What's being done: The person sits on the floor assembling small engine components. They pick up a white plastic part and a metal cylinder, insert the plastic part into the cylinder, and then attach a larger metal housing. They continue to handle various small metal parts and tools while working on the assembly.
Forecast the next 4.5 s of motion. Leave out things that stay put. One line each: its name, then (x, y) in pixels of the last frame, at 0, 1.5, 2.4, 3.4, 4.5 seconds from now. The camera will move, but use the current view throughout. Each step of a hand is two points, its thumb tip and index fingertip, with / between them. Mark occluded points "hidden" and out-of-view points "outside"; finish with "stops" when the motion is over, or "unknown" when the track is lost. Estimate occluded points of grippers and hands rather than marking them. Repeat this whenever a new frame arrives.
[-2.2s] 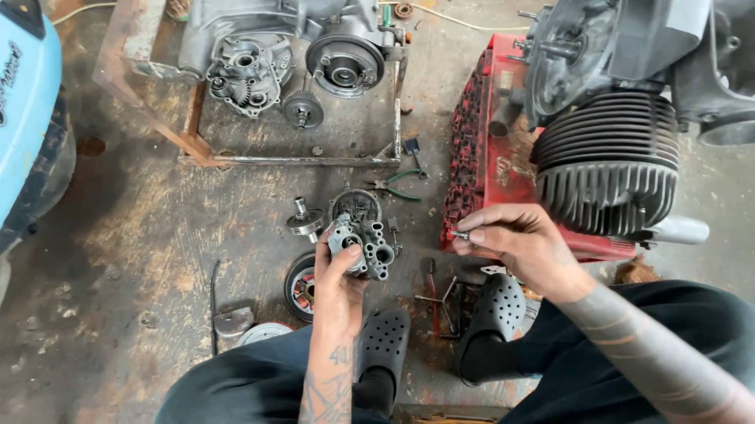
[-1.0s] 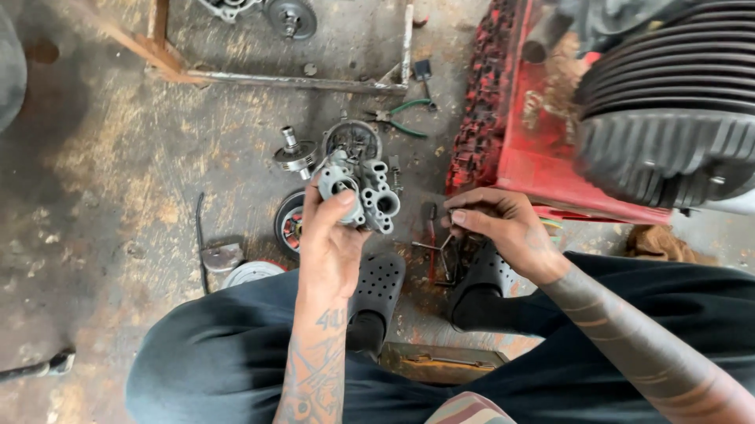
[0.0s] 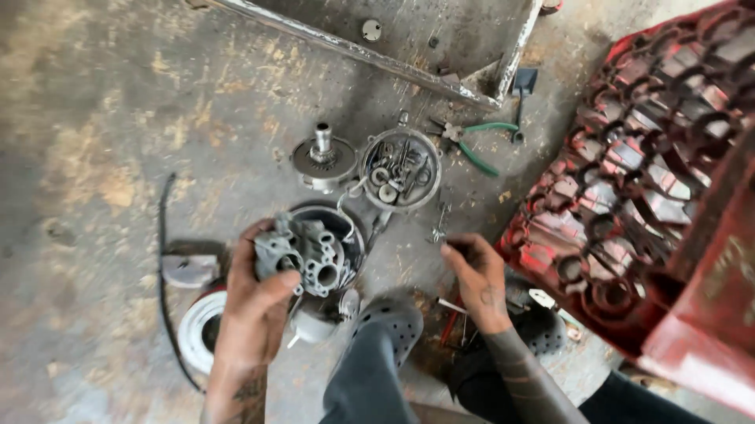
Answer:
grey metal carburetor body: (300, 256) (313, 219) (314, 219) stops
left hand: (291, 284)/(275, 221) (311, 240)/(295, 194) (311, 241)/(296, 193) (315, 241)/(302, 194) (318, 240)/(304, 193)
right hand: (443, 253)/(444, 242) (389, 170)/(392, 151) (398, 170)/(399, 157) (399, 172)/(403, 163) (430, 158)/(428, 151)

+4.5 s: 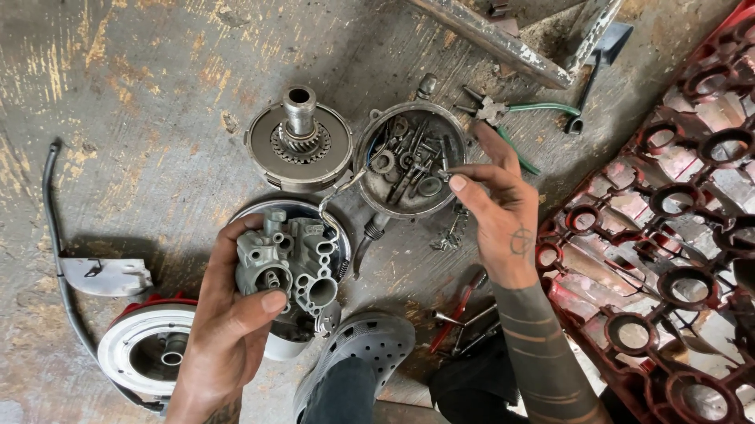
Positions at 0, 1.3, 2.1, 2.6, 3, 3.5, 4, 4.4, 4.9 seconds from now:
grey metal carburetor body: (288, 264) outside hidden hidden hidden hidden hidden hidden hidden
small metal screw: (445, 174) (539, 373) hidden hidden hidden hidden hidden hidden hidden
right hand: (453, 186)/(452, 174) (564, 385)/(569, 378) unknown

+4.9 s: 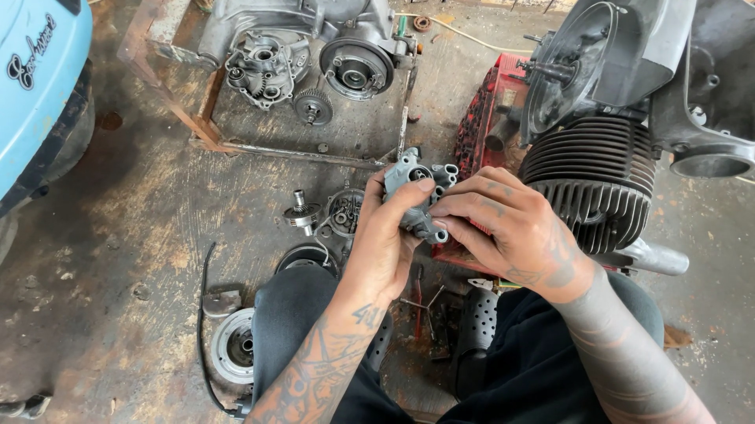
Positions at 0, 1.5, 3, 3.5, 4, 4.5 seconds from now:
grey metal carburetor body: (419, 196) (419, 195) (425, 200) (410, 199) (338, 188) (261, 204)
left hand: (418, 189)/(411, 165) (431, 197)/(408, 165) (430, 199)/(414, 171) (415, 198)/(398, 173) (337, 180)/(335, 170) (247, 194)/(256, 195)
right hand: (440, 226)/(438, 212) (440, 223)/(446, 206) (460, 233)/(452, 213) (427, 219)/(435, 205) (431, 236)/(441, 232) (441, 320)/(437, 299)

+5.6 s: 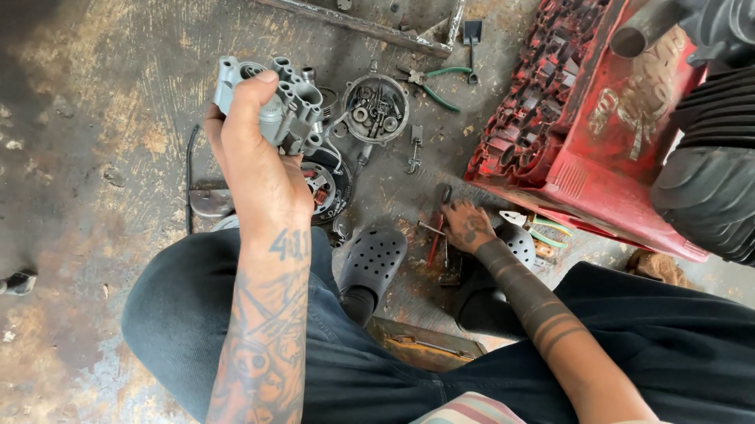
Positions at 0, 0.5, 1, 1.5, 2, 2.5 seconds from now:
grey metal carburetor body: (274, 104) (286, 98) (293, 91) (307, 102) (361, 114) (334, 115)
left hand: (261, 88)/(243, 77) (270, 82)/(256, 72) (278, 71)/(276, 62) (282, 76)/(295, 57) (327, 73)/(343, 76) (307, 87)/(317, 68)
right hand: (451, 227)/(446, 207) (455, 226)/(457, 207) (470, 214)/(471, 207) (491, 221)/(499, 216) (503, 221)/(505, 229) (492, 227)/(495, 228)

